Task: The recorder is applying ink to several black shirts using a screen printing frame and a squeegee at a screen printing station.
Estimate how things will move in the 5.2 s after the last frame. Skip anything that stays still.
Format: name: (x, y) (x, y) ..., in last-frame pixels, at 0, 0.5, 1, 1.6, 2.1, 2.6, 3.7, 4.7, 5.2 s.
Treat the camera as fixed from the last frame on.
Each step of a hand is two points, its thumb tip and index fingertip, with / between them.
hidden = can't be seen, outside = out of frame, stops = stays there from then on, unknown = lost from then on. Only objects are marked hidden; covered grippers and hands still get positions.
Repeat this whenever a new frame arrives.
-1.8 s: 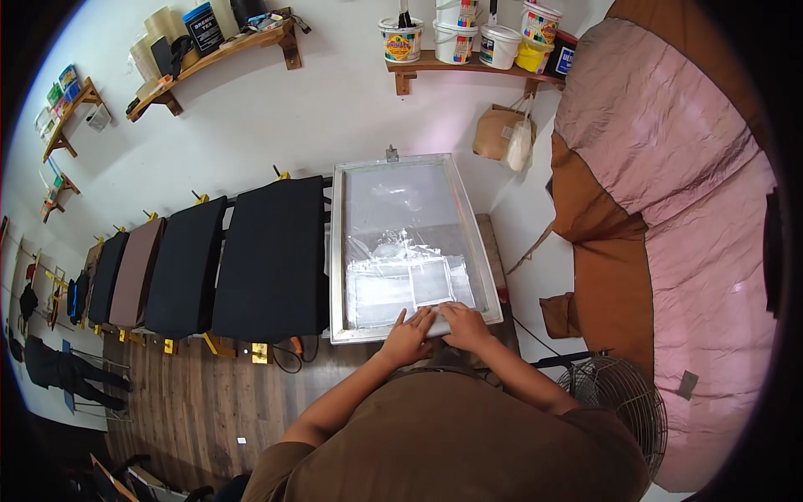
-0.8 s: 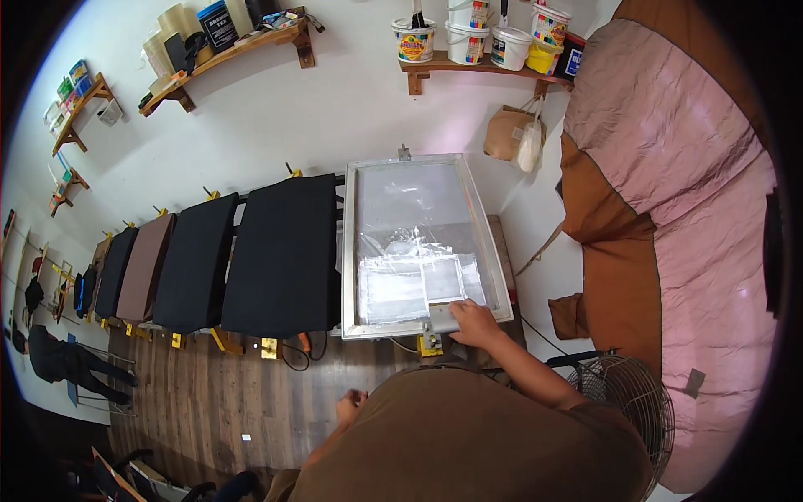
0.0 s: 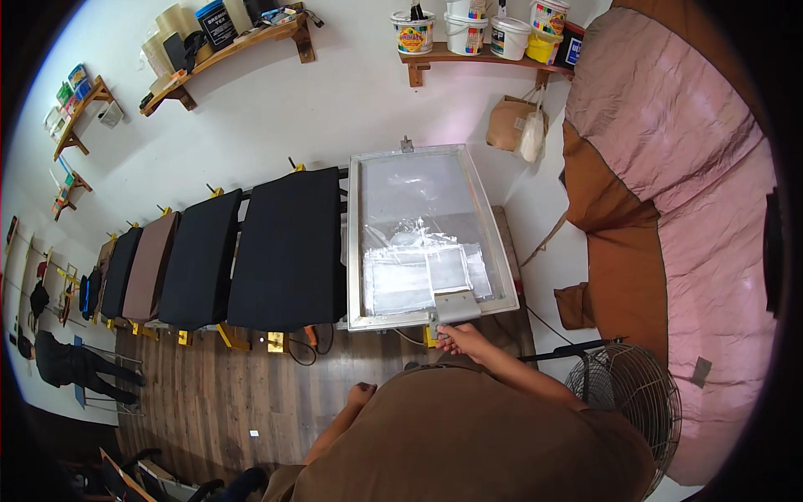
aluminum screen printing frame: (423, 235) (422, 233) (428, 233) (422, 233) (423, 233) (426, 232) (406, 234) (419, 233) (423, 233)
left hand: (377, 385)/(371, 388) (377, 413)/(373, 406) (374, 405)/(369, 405) (367, 412)/(362, 406) (366, 402)/(360, 407) (367, 404)/(360, 407) (354, 433)/(351, 422) (360, 429)/(359, 417) (361, 409)/(355, 417)

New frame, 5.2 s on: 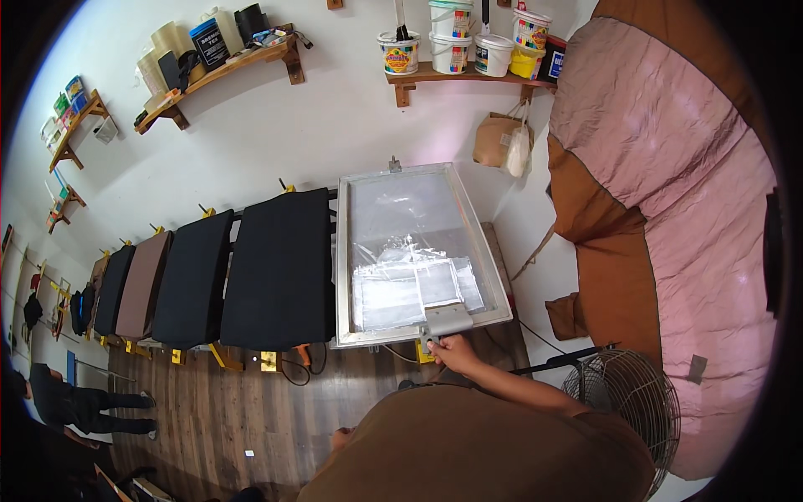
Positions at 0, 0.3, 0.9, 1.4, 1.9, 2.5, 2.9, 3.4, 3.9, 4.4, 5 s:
metal-handled squeegee: (448, 319) (448, 319) (448, 319) (451, 307) (441, 286) (440, 265) (436, 253) (436, 272) (441, 287) (437, 270) (443, 295)
left hand: (356, 427)/(350, 435) (360, 423)/(354, 431) (361, 443)/(357, 429) (371, 375)/(364, 382) (428, 310)/(428, 302) (427, 297)/(424, 296) (426, 281)/(424, 279) (427, 295)/(430, 287) (433, 311)/(434, 306) (428, 290)/(429, 285) (436, 319)/(436, 311)
right hand: (428, 344)/(436, 357) (427, 344)/(437, 357) (426, 348)/(433, 358) (460, 343)/(464, 324) (451, 307)/(447, 304) (450, 295)/(445, 294) (446, 279)/(442, 275) (444, 291)/(438, 284) (453, 311)/(444, 302) (446, 289)/(442, 285) (455, 321)/(444, 308)

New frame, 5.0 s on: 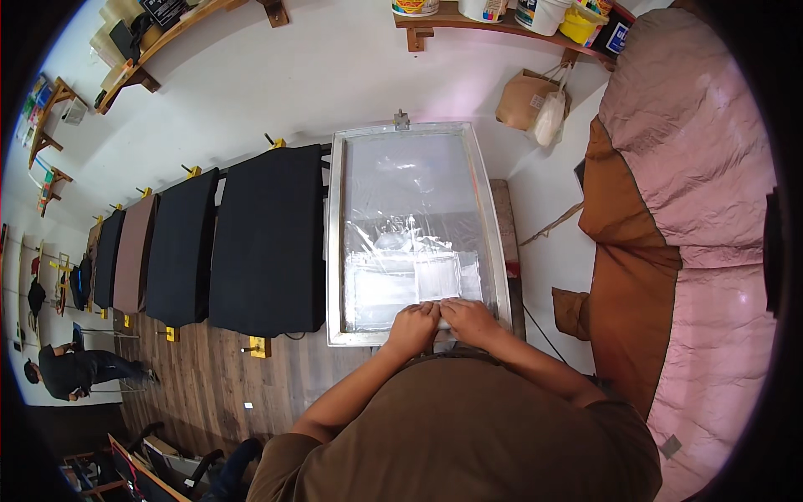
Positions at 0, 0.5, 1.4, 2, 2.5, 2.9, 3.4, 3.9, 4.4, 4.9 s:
metal-handled squeegee: (442, 321) (440, 287) (436, 264) (441, 302) (440, 299) (433, 251) (433, 268) (439, 299) (441, 318) (439, 323)
left hand: (433, 321)/(434, 312) (432, 289)/(425, 290) (428, 267)/(425, 259) (431, 301)/(430, 297) (430, 301)/(428, 296) (424, 264)/(424, 254) (427, 278)/(424, 268) (430, 303)/(429, 298) (433, 336)/(430, 318) (426, 341)/(419, 311)
right hand: (453, 322)/(443, 307) (451, 295)/(450, 290) (447, 267)/(441, 261) (453, 306)/(449, 298) (454, 305)/(449, 297) (445, 263)/(444, 256) (447, 278)/(445, 272) (452, 308)/(449, 301) (447, 333)/(446, 318) (448, 345)/(449, 324)

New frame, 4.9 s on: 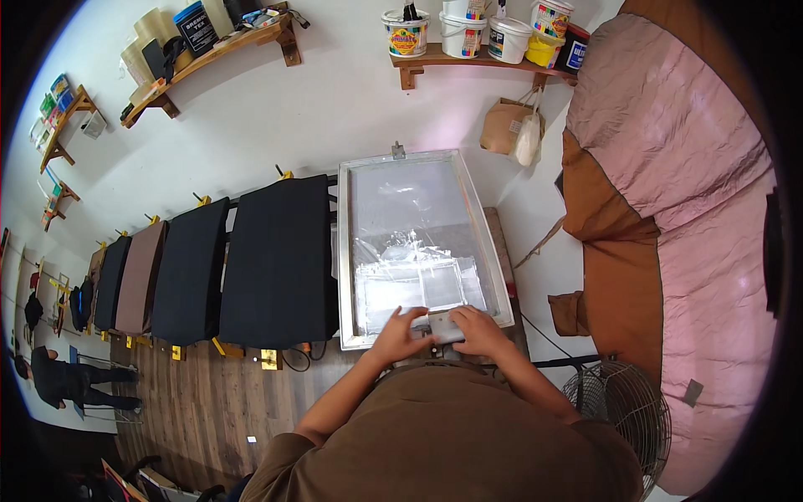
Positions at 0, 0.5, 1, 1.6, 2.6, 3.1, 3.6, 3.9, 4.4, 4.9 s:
aluminum screen printing frame: (417, 245) (414, 244) (417, 246) (413, 237) (317, 258) (272, 261) (270, 258) (268, 257) (270, 259) (271, 263)
metal-handled squeegee: (445, 326) (450, 326) (450, 334) (449, 334) (346, 353) (296, 348) (298, 342) (298, 341) stops
left hand: (435, 337)/(426, 310) (328, 317)/(333, 322) (341, 307)/(345, 323) (331, 306)/(336, 328) (231, 325)/(240, 346) (202, 315)/(208, 334) (209, 307)/(215, 321) stops
right hand: (456, 342)/(455, 321) (500, 292)/(501, 295) (500, 290)/(503, 303) (501, 286)/(507, 299) (407, 311)/(419, 324) (344, 310)/(361, 322) (339, 308)/(355, 324) (336, 304)/(354, 319) stops

